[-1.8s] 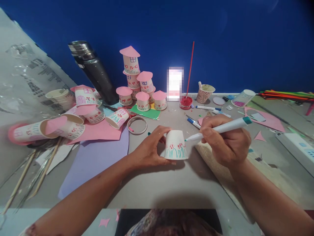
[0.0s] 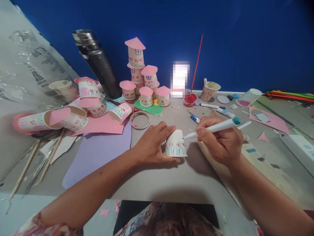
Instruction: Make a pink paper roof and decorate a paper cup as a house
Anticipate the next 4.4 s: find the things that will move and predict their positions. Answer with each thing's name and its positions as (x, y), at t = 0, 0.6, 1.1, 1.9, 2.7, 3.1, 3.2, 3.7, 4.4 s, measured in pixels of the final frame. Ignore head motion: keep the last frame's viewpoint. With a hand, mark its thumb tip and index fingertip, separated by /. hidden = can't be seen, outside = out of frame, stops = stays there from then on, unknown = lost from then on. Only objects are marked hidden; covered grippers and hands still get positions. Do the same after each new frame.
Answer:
white paper cup with drawn flowers and grass: (176, 144) (174, 145) (174, 145) (174, 145) (175, 134) (173, 128) (173, 128) stops
white marker with green end: (214, 128) (199, 137) (194, 140) (205, 130) (187, 125) (200, 114) (204, 109) (209, 126) (208, 129)
left hand: (182, 164)/(178, 132) (180, 160)/(174, 134) (182, 165)/(174, 133) (182, 165)/(175, 129) (179, 156)/(174, 115) (173, 143)/(170, 117) (172, 142)/(169, 116) (171, 141)/(171, 116) (171, 142)/(174, 117)
right hand: (196, 129)/(197, 136) (184, 138)/(184, 144) (180, 141)/(182, 147) (189, 130)/(188, 137) (182, 144)/(180, 120) (189, 135)/(192, 105) (195, 123)/(198, 108) (204, 122)/(203, 125) (201, 128)/(199, 131)

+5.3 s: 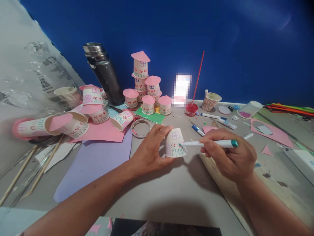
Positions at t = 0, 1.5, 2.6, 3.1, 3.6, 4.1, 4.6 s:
white paper cup with drawn flowers and grass: (175, 143) (172, 148) (173, 141) (175, 145) (179, 138) (170, 140) (171, 142)
white marker with green end: (211, 144) (203, 148) (214, 120) (186, 129) (193, 124) (209, 120) (211, 139)
left hand: (173, 154)/(177, 129) (179, 164)/(178, 134) (174, 154)/(172, 128) (173, 156)/(175, 128) (176, 156)/(173, 124) (172, 152)/(170, 128) (174, 153)/(172, 130)
right hand: (204, 140)/(201, 144) (199, 144)/(197, 153) (214, 118)/(207, 119) (179, 158)/(177, 129) (190, 152)/(187, 123) (206, 118)/(202, 117) (202, 137)/(203, 140)

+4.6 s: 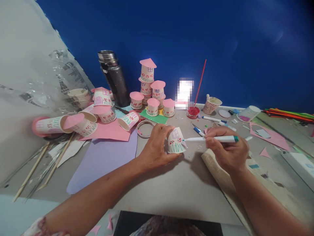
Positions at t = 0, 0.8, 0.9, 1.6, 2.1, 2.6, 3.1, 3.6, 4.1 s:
white paper cup with drawn flowers and grass: (176, 141) (177, 143) (177, 143) (177, 143) (176, 140) (174, 136) stops
white marker with green end: (212, 139) (207, 142) (207, 142) (209, 140) (209, 132) (208, 129) stops
left hand: (177, 152)/(177, 130) (178, 153)/(179, 132) (178, 153)/(179, 132) (179, 154)/(179, 133) (176, 150)/(177, 129) (173, 147)/(176, 129) (159, 132)/(162, 131) (157, 144)/(160, 138) (164, 150)/(165, 150)
right hand: (204, 136)/(205, 139) (198, 140)/(198, 144) (198, 140)/(198, 144) (200, 138)/(201, 142) (204, 130)/(203, 134) (204, 125)/(202, 130) stops

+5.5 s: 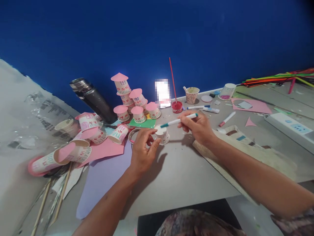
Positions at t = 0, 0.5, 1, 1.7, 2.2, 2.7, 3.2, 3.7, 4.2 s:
white marker with green end: (181, 120) (179, 126) (176, 128) stops
green marker cap: (164, 125) (172, 120) (170, 121) stops
white marker with pink end: (228, 118) (228, 118) (228, 118) (228, 118) (225, 118) (223, 119) (183, 112) (171, 134) (171, 146)
pink marker cap: (222, 124) (222, 124) (222, 124) hidden hidden (213, 119) (178, 107) (165, 132) (166, 148)
left hand: (160, 139)/(159, 133) (161, 140)/(157, 123) (160, 139)/(157, 121) (154, 139)/(153, 124) (157, 141)/(159, 125) (156, 140)/(158, 125) (164, 143)/(162, 129) (160, 141)/(160, 131) (166, 148)/(163, 152)
right hand: (180, 117)/(179, 119) (176, 131)/(173, 126) (171, 138)/(166, 122) (191, 114)/(191, 117) (213, 112)/(216, 114) (221, 121)/(222, 118) (182, 114)/(184, 114) (172, 134)/(173, 133) (170, 146)/(173, 145)

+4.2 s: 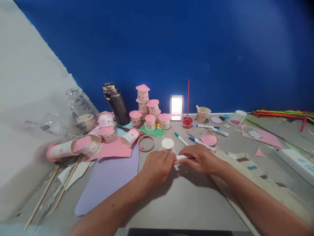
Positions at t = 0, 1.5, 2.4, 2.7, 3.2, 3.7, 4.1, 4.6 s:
white marker with pink end: (182, 158) (198, 134) (190, 151) (188, 152) (188, 153) (191, 150) (190, 151) (193, 148)
pink marker cap: (175, 159) (167, 159) hidden hidden hidden hidden hidden hidden
left hand: (176, 159)/(172, 163) (165, 152)/(167, 131) (174, 159)/(169, 138) (173, 158)/(168, 137) (173, 158)/(169, 138) (173, 157)/(169, 136) (173, 156)/(170, 136) (169, 154)/(170, 136)
right hand: (180, 158)/(181, 158) (191, 139)/(186, 126) (182, 153)/(182, 155) (180, 155)/(179, 157) (180, 156)/(179, 157) (183, 152)/(182, 154) (182, 153)/(181, 155) (186, 149)/(185, 152)

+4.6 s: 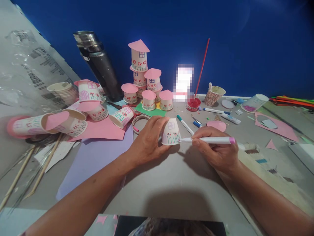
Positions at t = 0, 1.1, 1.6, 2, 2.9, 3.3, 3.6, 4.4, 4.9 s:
white marker with pink end: (209, 140) (210, 141) (207, 142) (212, 138) (214, 138) (212, 139) (216, 136) (215, 136) (207, 124)
left hand: (170, 141)/(172, 120) (169, 141)/(173, 121) (172, 143)/(173, 121) (170, 142)/(172, 121) (169, 143)/(171, 119) (169, 144)/(171, 120) (169, 143)/(170, 119) (170, 144)/(169, 119) (178, 148)/(170, 120)
right hand: (194, 139)/(192, 143) (195, 139)/(193, 144) (192, 141)/(191, 146) (196, 137)/(195, 142) (199, 136)/(198, 142) (196, 138)/(195, 143) (201, 134)/(199, 140) (199, 135)/(198, 142) (191, 143)/(194, 114)

